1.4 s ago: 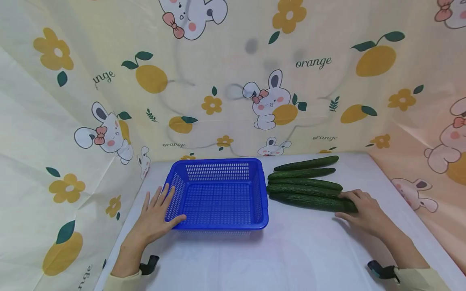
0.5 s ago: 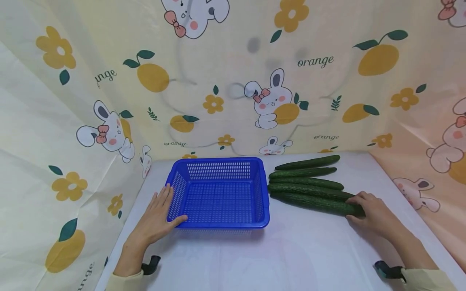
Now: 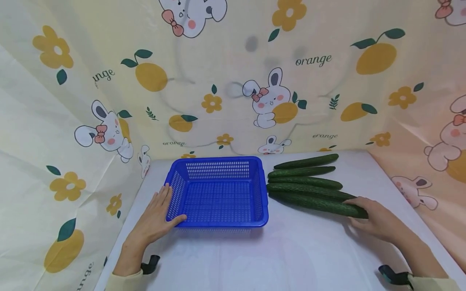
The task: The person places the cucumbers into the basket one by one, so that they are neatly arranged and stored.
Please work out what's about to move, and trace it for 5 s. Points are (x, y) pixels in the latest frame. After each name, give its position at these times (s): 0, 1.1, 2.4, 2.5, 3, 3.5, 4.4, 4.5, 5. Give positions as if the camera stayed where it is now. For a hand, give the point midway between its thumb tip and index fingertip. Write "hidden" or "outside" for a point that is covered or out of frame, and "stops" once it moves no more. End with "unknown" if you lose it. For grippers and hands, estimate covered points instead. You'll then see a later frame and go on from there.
green cucumber: (318, 205) (314, 184) (228, 181) (225, 181) (217, 188) (217, 194) (219, 203) stops
right hand: (350, 212) (345, 196) (255, 187) (250, 188) (239, 194) (236, 200) (286, 183) (294, 183) (326, 190)

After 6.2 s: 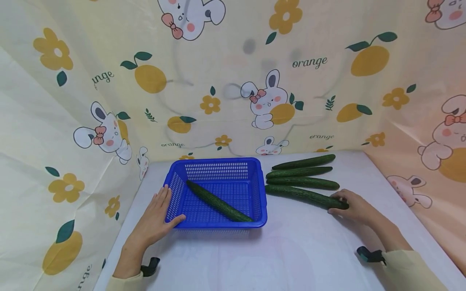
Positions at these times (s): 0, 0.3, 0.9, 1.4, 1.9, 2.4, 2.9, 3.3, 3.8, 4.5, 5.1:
green cucumber: (310, 197) (312, 198) (315, 188) (303, 178) (272, 174) (241, 174) (225, 178) (218, 181) (216, 187) (221, 194) (221, 194)
right hand: (333, 205) (333, 207) (339, 201) (326, 191) (296, 185) (266, 186) (246, 187) (237, 189) (233, 193) (255, 179) (293, 178)

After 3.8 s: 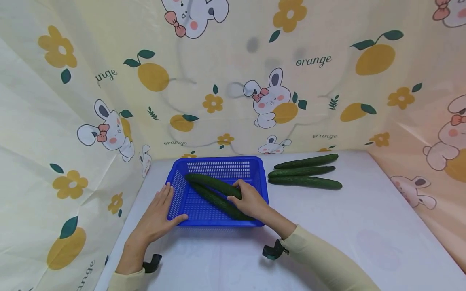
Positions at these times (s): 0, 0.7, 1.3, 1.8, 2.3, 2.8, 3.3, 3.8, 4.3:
green cucumber: (306, 181) (306, 181) (306, 181) (306, 181) (305, 182) (305, 187) (307, 186) (314, 176) (293, 174)
right hand: (234, 192) (257, 178) (295, 177) (320, 178) (324, 182) (325, 191) (328, 191) (335, 184) (316, 179)

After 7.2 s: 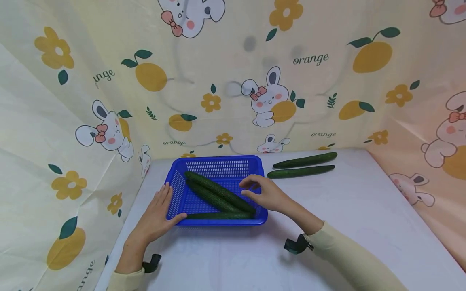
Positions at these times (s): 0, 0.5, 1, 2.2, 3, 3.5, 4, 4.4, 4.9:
green cucumber: (301, 171) (301, 171) (301, 171) (300, 173) (300, 178) (304, 174) (292, 168) (264, 173) (234, 184)
right hand: (245, 190) (272, 182) (300, 176) (317, 172) (320, 182) (324, 179) (312, 173) (285, 176) (255, 186)

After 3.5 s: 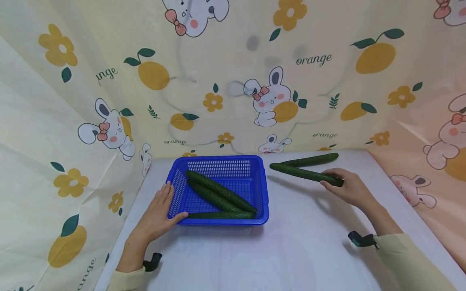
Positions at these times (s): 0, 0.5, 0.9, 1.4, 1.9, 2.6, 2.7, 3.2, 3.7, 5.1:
green cucumber: (306, 175) (294, 169) (266, 173) (236, 184) (220, 194) (215, 203) (216, 206) stops
right hand: (326, 180) (314, 174) (287, 177) (257, 186) (237, 195) (228, 201) (229, 200) (246, 186) (282, 173) (323, 161)

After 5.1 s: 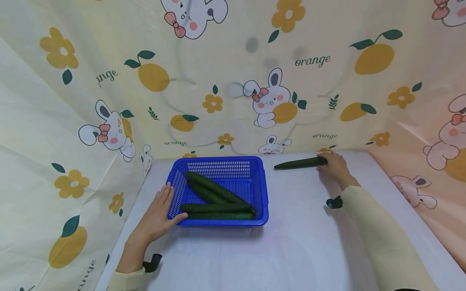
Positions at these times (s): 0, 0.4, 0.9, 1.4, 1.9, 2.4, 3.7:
green cucumber: (305, 163) (304, 164) (304, 165) (308, 165) (299, 162) (267, 168) (212, 194)
right hand: (323, 161) (326, 164) (325, 170) (328, 172) (320, 170) (290, 172) (229, 194)

